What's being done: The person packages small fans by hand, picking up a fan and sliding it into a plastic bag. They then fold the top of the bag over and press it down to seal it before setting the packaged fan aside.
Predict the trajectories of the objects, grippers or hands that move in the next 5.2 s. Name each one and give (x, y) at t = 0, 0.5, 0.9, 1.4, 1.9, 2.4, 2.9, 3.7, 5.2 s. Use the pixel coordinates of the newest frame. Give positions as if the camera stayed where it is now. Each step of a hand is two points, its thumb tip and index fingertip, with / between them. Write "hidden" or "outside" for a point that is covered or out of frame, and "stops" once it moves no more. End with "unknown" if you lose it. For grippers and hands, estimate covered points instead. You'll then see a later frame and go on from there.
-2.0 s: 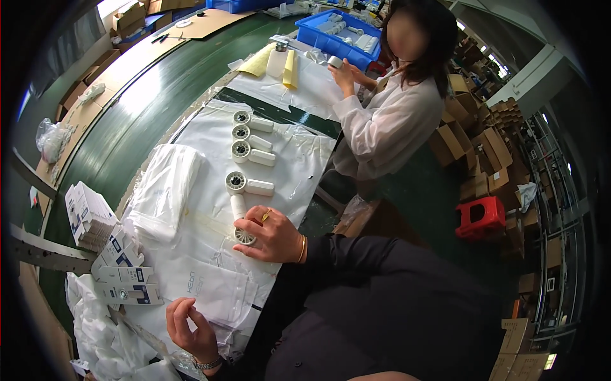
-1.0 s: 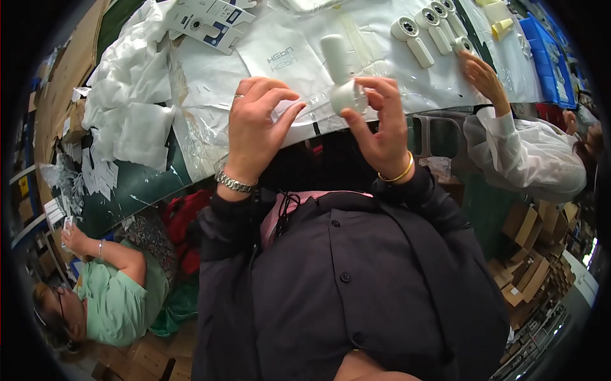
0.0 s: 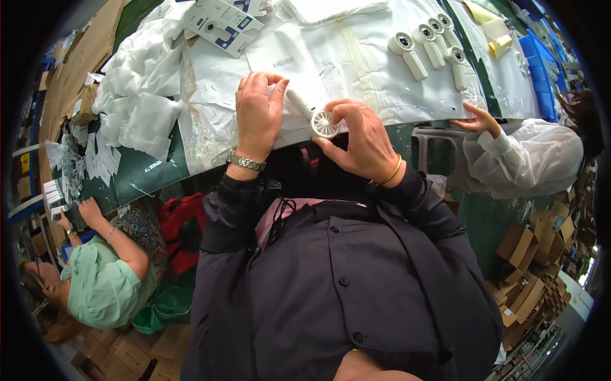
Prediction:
small white handheld fan: (313, 113) (298, 97) (296, 82) (333, 96) (334, 111) (320, 83) (311, 94) (320, 98) (313, 86)
translucent white plastic bag: (286, 76) (284, 77) (270, 57) (305, 57) (318, 85) (322, 67) (312, 83) (318, 96) (315, 99)
left hand: (287, 83)/(281, 82) (285, 96)/(282, 90) (264, 82)/(259, 72) (291, 104)/(307, 88) (315, 115)/(330, 109) (302, 100)/(313, 97) (302, 110)/(313, 114) (310, 134)/(315, 148) (298, 129)/(302, 148)
right hand: (320, 139)/(336, 117) (298, 122)/(300, 84) (295, 111)/(311, 85) (319, 134)/(349, 98) (330, 129)/(345, 102) (331, 113)/(340, 96) (326, 124)/(321, 94) (344, 115)/(345, 85) (339, 157)/(346, 152)

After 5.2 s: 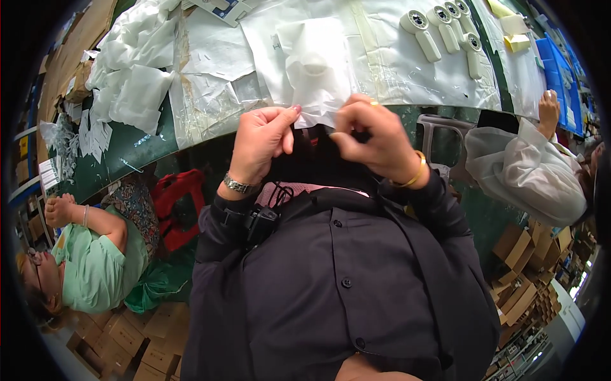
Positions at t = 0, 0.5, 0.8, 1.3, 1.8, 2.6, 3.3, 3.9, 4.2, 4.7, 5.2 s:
small white handheld fan: (312, 59) (310, 63) (310, 64) (314, 68) (309, 66) (312, 69) (309, 61) (313, 66) (311, 66) (268, 60) (136, 115)
translucent white plastic bag: (314, 72) (315, 83) (315, 84) (316, 84) (316, 88) (314, 76) (309, 63) (315, 62) (312, 62) (269, 61) (136, 115)
left hand: (295, 105)/(298, 126) (281, 114)/(283, 136) (300, 118)/(301, 140) (305, 117)/(305, 142) (274, 134)/(278, 141) (292, 109)/(294, 103) (290, 77)/(283, 92) (271, 68)/(260, 85) (288, 65)/(278, 79) (279, 72)/(259, 65) (122, 146)/(127, 144)
right hand: (338, 136)/(345, 131) (430, 125)/(433, 121) (343, 142)/(350, 131) (336, 133)/(341, 128) (445, 138)/(446, 135) (342, 111)/(337, 102) (328, 73)/(339, 85) (319, 75)/(338, 64) (307, 102)/(314, 65) (312, 95)/(312, 62) (369, 70)/(369, 64)

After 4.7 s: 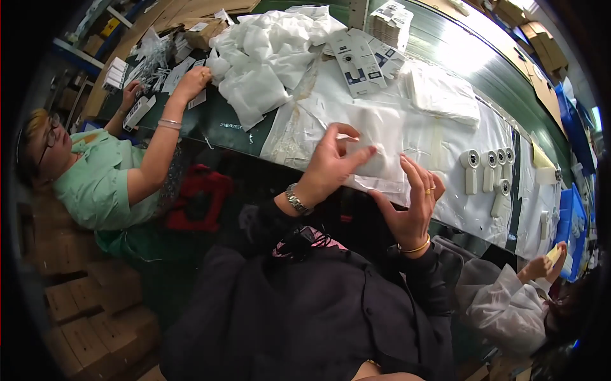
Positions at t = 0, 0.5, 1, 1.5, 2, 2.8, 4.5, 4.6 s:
small white handheld fan: (377, 145) (236, 99) (261, 99) (261, 99) (261, 99) (261, 99) hidden hidden
translucent white plastic bag: (378, 146) (236, 99) (274, 102) stops
small white handheld fan: (470, 170) (470, 170) (465, 167) (451, 187) (402, 174) (387, 199) (380, 160) (380, 158)
translucent white plastic bag: (363, 130) (363, 130) (363, 130) (363, 130) (377, 140) (378, 139) (369, 148) (369, 148)
left hand: (375, 155)/(362, 141) (207, 111)/(209, 113) (349, 151)/(351, 142) (375, 180)/(373, 174) (376, 179)/(374, 174) (380, 162)/(379, 157) (362, 196)/(361, 205) (363, 198)/(361, 205)
right hand: (386, 184)/(402, 164) (427, 186)/(430, 182) (466, 177)/(475, 165) (437, 180)/(453, 173) (391, 198)/(407, 179) (383, 220)/(395, 199) (382, 171)/(390, 150) (384, 169)/(391, 147)

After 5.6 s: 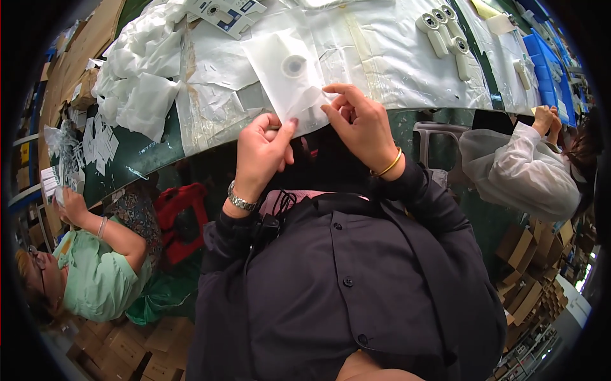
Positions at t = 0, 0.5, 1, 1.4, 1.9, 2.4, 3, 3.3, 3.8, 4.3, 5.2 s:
small white handheld fan: (289, 59) (289, 64) (289, 65) (289, 65) (288, 66) (286, 72) (285, 75) (285, 74) (269, 89) (269, 93) (289, 76)
translucent white plastic bag: (290, 78) (289, 85) (288, 81) (287, 82) (287, 80) (288, 85) (292, 99) (290, 98) (276, 96) (271, 103) (291, 99)
left hand: (291, 124)/(291, 133) (279, 125)/(283, 139) (277, 123)/(285, 143) (270, 123)/(278, 143) (277, 123)/(285, 143) (273, 124)/(280, 144) (262, 135)/(270, 151) (269, 129)/(273, 150) (259, 126)/(252, 146) (258, 130)/(251, 152) (274, 126)/(287, 115)
right hand: (327, 107)/(328, 87) (313, 126)/(312, 119) (286, 137)/(289, 131) (294, 136)/(301, 128) (287, 138)/(290, 130) (340, 125)/(347, 113) (350, 141)/(351, 121) (324, 149)/(327, 128) (355, 139)/(359, 138) (434, 143)/(436, 147) (328, 124)/(310, 113)

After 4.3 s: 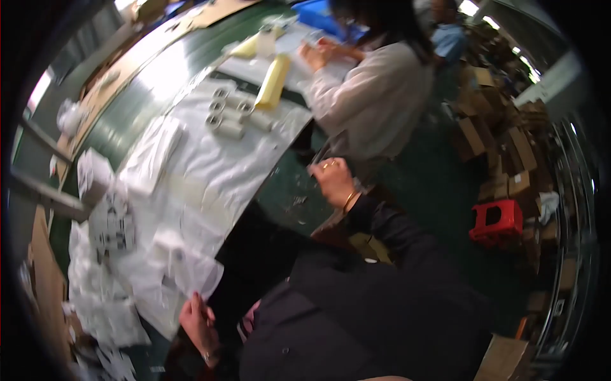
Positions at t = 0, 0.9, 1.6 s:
small white handheld fan: (180, 262) (177, 245) (178, 249)
translucent white plastic bag: (186, 267) (190, 258) (179, 250)
left hand: (193, 289)/(202, 305) (198, 281)/(196, 270) (181, 263)/(186, 269)
right hand: (313, 182)/(319, 182) (222, 254)/(205, 259) (190, 242)/(197, 237)

